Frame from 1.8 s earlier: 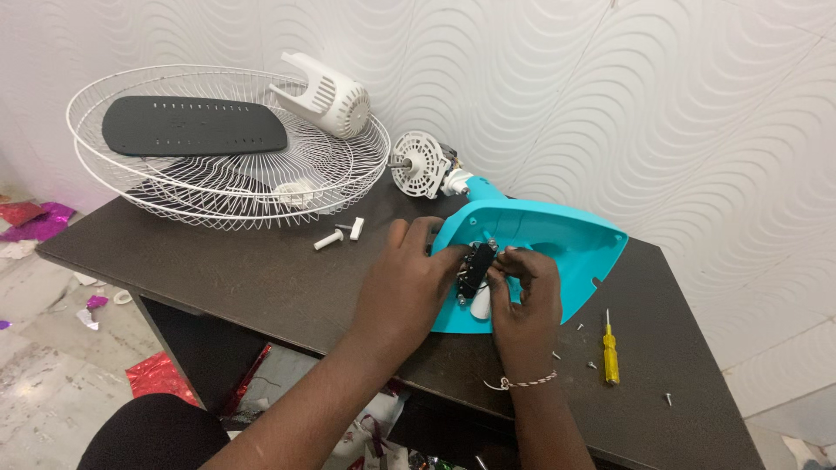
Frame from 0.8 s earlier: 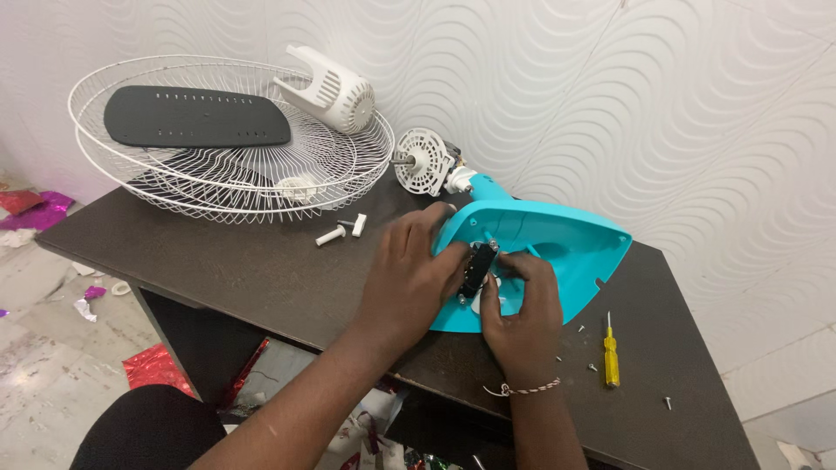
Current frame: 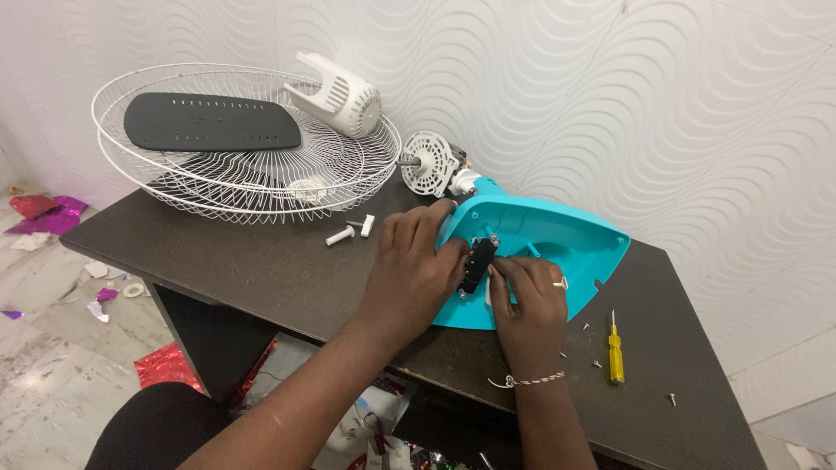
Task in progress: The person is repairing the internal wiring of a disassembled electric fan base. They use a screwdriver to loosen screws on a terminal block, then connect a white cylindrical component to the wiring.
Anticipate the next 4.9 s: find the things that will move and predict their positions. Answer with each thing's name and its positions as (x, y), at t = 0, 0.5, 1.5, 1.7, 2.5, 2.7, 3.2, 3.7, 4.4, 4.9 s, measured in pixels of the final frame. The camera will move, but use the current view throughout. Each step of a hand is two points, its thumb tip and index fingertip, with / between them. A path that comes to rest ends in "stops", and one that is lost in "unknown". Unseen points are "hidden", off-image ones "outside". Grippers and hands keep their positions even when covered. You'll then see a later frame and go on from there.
left hand: (465, 257)/(453, 245) (458, 264)/(465, 245) (457, 266)/(442, 261) (453, 267)/(440, 263) (460, 277)/(447, 269) (455, 281)/(444, 272) (458, 261)/(460, 239) (449, 258)/(446, 247) (449, 269)/(449, 251) (439, 268)/(439, 239)

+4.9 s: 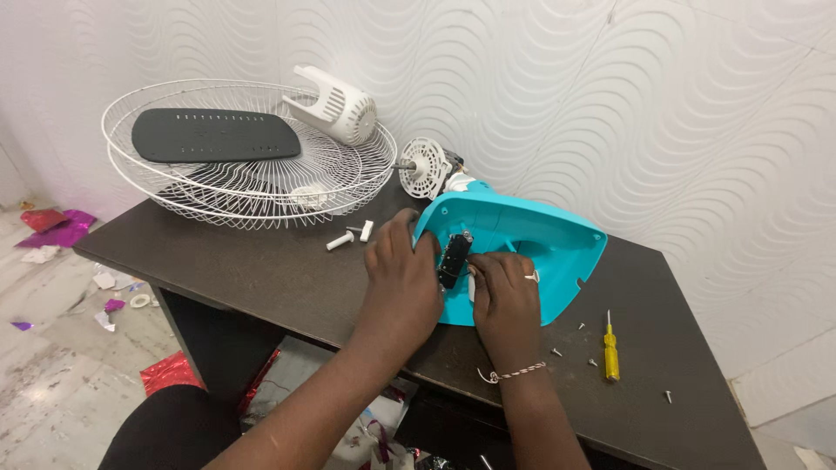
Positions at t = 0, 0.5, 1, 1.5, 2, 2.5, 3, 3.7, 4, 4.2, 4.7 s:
teal plastic fan base: (508, 257) (504, 257) (497, 258) (488, 259) (486, 260) (477, 258) stops
white cylindrical capacitor: (472, 287) (472, 287) (472, 287) (460, 278) (486, 262) (475, 256) (474, 258) (477, 269) (473, 279) (470, 287) (471, 290)
left hand: (428, 266)/(427, 239) (459, 271)/(436, 243) (452, 267)/(435, 249) (449, 268)/(429, 249) (445, 274)/(427, 249) (450, 317)/(448, 296) (475, 299)/(477, 254) (477, 279)/(477, 249) (477, 284)/(475, 254) stops
right hand: (471, 268)/(471, 260) (469, 268)/(469, 257) (473, 294)/(491, 290) (454, 300)/(479, 285) (489, 276)/(518, 245) (488, 273)/(514, 251) (487, 274)/(507, 249) (496, 277)/(506, 254) (584, 315)/(585, 308) (606, 350)/(607, 345) (540, 366)/(545, 347)

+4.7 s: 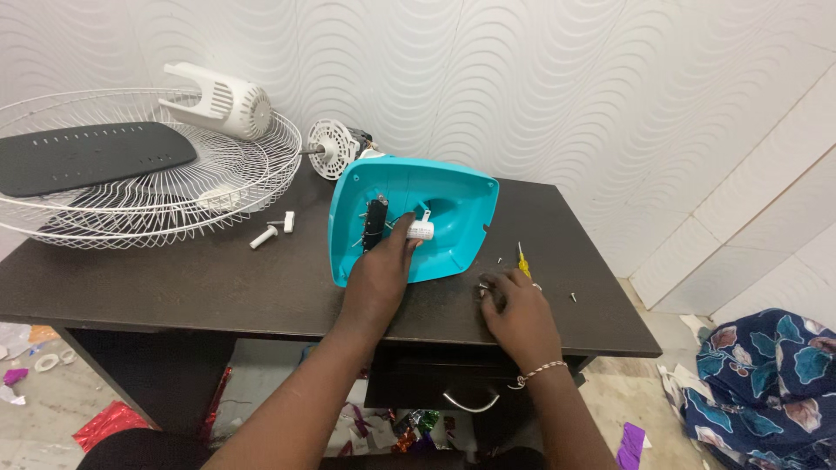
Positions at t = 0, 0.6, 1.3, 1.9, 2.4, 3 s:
small silver screw: (516, 283) (516, 283) (511, 281) (439, 217) (430, 213) hidden
right hand: (485, 297)/(486, 281) (553, 279)/(553, 272) (510, 276)/(511, 274) (436, 216)/(448, 199) (430, 216)/(444, 197) (431, 213)/(434, 213)

